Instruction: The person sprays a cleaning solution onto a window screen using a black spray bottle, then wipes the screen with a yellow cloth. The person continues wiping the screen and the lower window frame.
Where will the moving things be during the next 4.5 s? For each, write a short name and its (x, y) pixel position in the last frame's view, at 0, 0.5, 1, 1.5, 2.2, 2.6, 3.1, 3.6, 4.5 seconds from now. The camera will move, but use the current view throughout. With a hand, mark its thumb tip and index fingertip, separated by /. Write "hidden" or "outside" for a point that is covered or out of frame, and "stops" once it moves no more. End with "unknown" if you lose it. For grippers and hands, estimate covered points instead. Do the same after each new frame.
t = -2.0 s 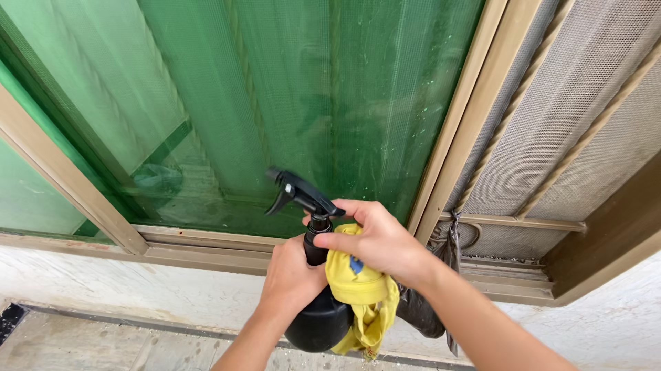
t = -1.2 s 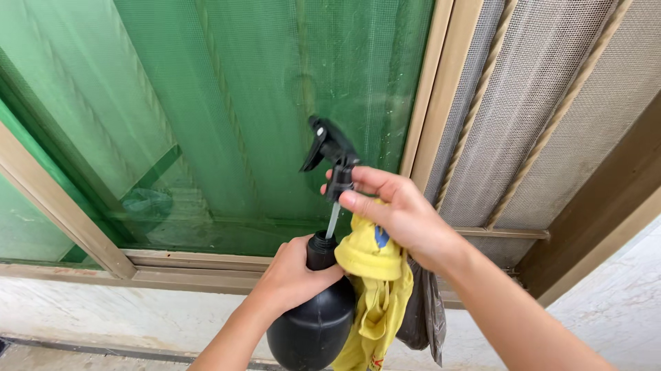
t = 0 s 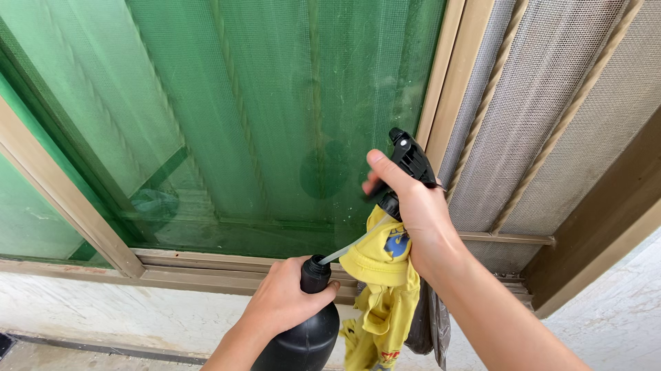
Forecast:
black spray bottle: (303, 335) (291, 334) (293, 336) (293, 339) (262, 327) (246, 333) (221, 341) (192, 331) (213, 366)
black trigger spray head with tube: (408, 165) (406, 165) (390, 169) (369, 170) (304, 156) (264, 166) (239, 175) (209, 182) (279, 218)
yellow cloth: (384, 285) (381, 284) (380, 291) (362, 291) (322, 279) (292, 285) (267, 291) (241, 296) (277, 327)
left hand: (334, 288)/(318, 281) (329, 291)/(316, 280) (328, 292)/(313, 284) (328, 295)/(322, 274) (294, 280)/(287, 263) (278, 285)/(270, 255) (252, 293)/(247, 266) (224, 286)/(218, 262) (246, 317)/(239, 301)
right hand: (376, 156)/(376, 181) (377, 164)/(374, 177) (360, 167)/(361, 182) (339, 169)/(342, 192) (268, 158)/(290, 187) (223, 174)/(243, 192) (197, 181)/(226, 202) (165, 194)/(206, 213) (250, 213)/(264, 240)

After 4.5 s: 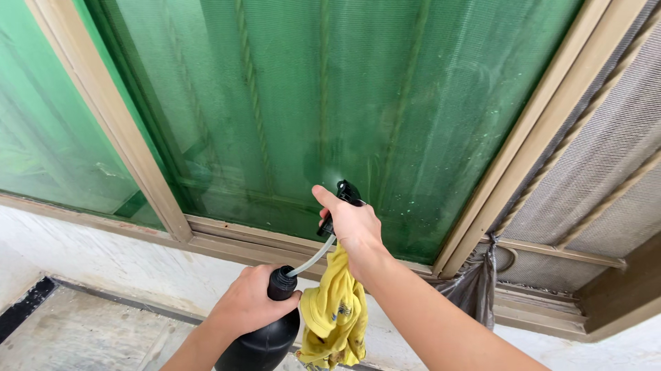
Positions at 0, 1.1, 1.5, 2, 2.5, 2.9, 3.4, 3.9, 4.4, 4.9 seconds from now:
black spray bottle: (262, 336) (335, 329) (346, 322) (324, 317) (298, 305) (269, 309) (235, 316) (219, 325) (205, 335) (184, 335)
black trigger spray head with tube: (345, 200) (456, 206) (471, 184) (419, 158) (374, 122) (302, 123) (224, 134) (179, 164) (181, 168) (219, 165)
yellow cloth: (334, 311) (414, 328) (442, 328) (411, 310) (373, 290) (333, 288) (283, 285) (262, 285) (247, 295) (250, 298)
left hand: (297, 294)/(289, 276) (374, 297)/(353, 290) (387, 286)/(371, 273) (362, 274)/(344, 266) (335, 256)/(321, 247) (303, 258)/(292, 252) (268, 261)/(259, 253) (252, 276)/(245, 262) (236, 284)/(230, 266) (218, 282)/(205, 273)
right hand: (318, 190)/(326, 220) (429, 201)/(426, 228) (436, 175)/(438, 193) (383, 159)/(386, 161) (334, 120)/(345, 143) (258, 131)/(272, 140) (174, 154)/(200, 161) (135, 190)/(190, 206) (135, 185)/(182, 206) (175, 175)/(211, 197)

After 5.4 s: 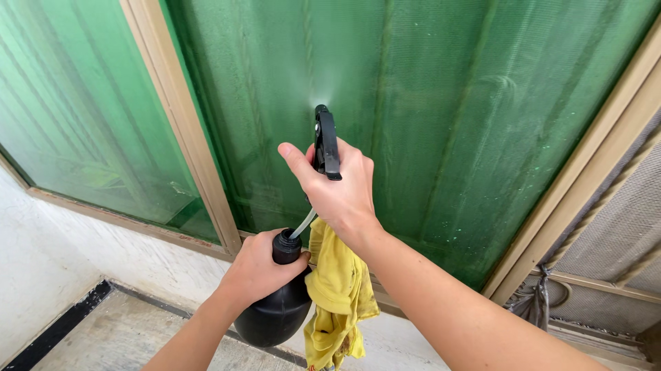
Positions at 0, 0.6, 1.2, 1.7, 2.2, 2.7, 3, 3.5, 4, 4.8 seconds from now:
black spray bottle: (274, 303) (325, 310) (393, 344) (403, 369) outside outside (304, 370) (269, 365) (249, 365) outside
black trigger spray head with tube: (325, 144) (408, 161) (535, 211) (522, 270) (441, 300) (385, 284) (351, 267) (307, 258) (274, 248) (258, 234)
yellow cloth: (338, 294) (412, 313) (515, 369) outside outside (392, 356) (365, 343) (321, 333) (303, 330) (286, 334)
left hand: (307, 259)/(296, 249) (361, 269)/(346, 260) (433, 310)/(415, 299) (430, 351)/(411, 333) (396, 366)/(381, 350) (351, 355)/(340, 336) (325, 344)/(313, 307) (293, 332)/(282, 304) (274, 328)/(264, 305) (259, 328)/(249, 312)
right hand: (285, 149)/(312, 172) (368, 158)/(387, 186) (483, 199)/(497, 239) (495, 248)/(485, 285) (441, 261)/(426, 295) (386, 243)/(373, 282) (348, 226)/(339, 267) (304, 220)/(293, 263) (258, 223)/(258, 263) (230, 233)/(239, 258)

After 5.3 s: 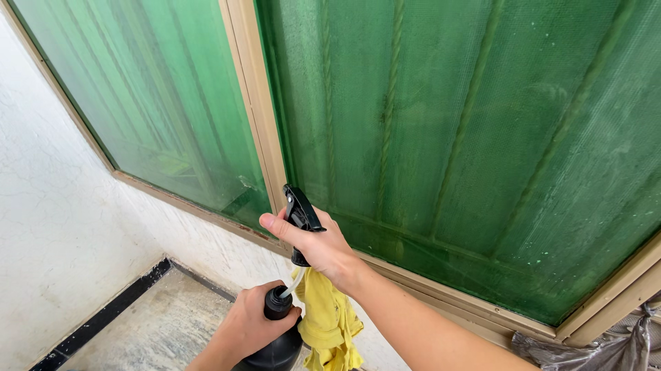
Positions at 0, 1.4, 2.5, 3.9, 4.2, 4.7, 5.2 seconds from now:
black spray bottle: (272, 345) (272, 326) (248, 312) (323, 286) (367, 297) (417, 312) (405, 325)
black trigger spray head with tube: (301, 213) (253, 164) (227, 142) (386, 134) (438, 147) (509, 172) (495, 213)
yellow cloth: (328, 321) (333, 296) (310, 272) (393, 279) (439, 297) (521, 347) (482, 353)
left hand: (297, 310)/(286, 288) (292, 281)/(278, 275) (270, 261)/(254, 260) (359, 251)/(350, 241) (404, 267)/(396, 254) (462, 299)/(446, 285) (440, 315)/(431, 294)
right hand: (264, 219)/(283, 231) (201, 182)/(251, 195) (186, 167)/(242, 180) (348, 134)/(371, 148) (398, 148)/(423, 161) (465, 178)/(491, 183) (458, 215)/(475, 220)

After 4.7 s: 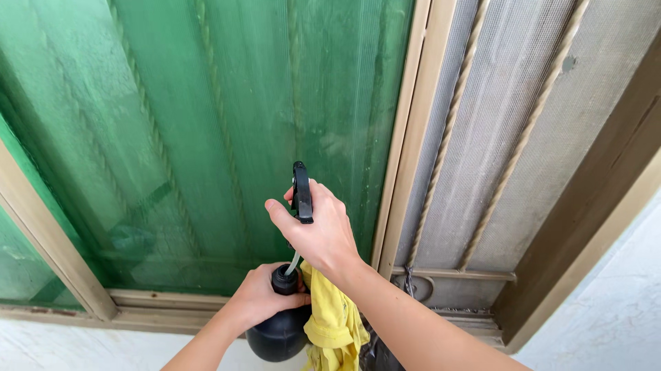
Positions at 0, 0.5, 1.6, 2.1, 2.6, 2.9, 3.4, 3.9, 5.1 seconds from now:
black spray bottle: (278, 327) (276, 343) (267, 332) (274, 307) (271, 310) (270, 312) (268, 311) (264, 312) (273, 301)
black trigger spray head with tube: (302, 194) (311, 224) (300, 236) (305, 204) (283, 210) (275, 217) (279, 219) (262, 228) (286, 199)
yellow cloth: (334, 319) (322, 337) (302, 325) (308, 303) (302, 307) (302, 310) (300, 307) (295, 306) (304, 307)
left hand: (309, 300)/(298, 293) (303, 320)/(295, 306) (293, 318)/(289, 303) (296, 291)/(292, 279) (295, 289)/(290, 273) (294, 292)/(291, 275) (292, 288)/(290, 276) (294, 278)/(293, 270) (295, 283)/(290, 274)
right hand: (270, 205)/(295, 204) (283, 234)/(301, 233) (277, 243)/(289, 236) (280, 209)/(289, 207) (256, 220)/(283, 230) (251, 227)/(282, 238) (249, 232)/(275, 222) (234, 251)/(256, 216) (261, 222)/(287, 234)

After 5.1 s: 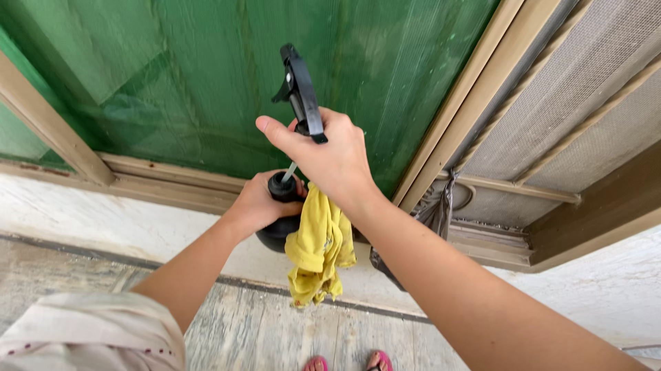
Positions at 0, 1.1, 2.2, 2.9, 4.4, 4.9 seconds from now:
black trigger spray head with tube: (301, 95) (263, 150) (265, 149) (271, 144) (269, 151) (266, 149)
yellow cloth: (319, 245) (311, 263) (308, 269) (313, 266) hidden (372, 178)
left hand: (305, 207)/(300, 196) (305, 205)/(298, 188) (299, 188)/(301, 178) (302, 204)/(298, 188) (301, 212)/(295, 199) (300, 212)/(293, 201)
right hand: (263, 127)/(300, 148) (271, 191)/(281, 165) (263, 216)/(280, 172) (274, 191)/(282, 167) unknown

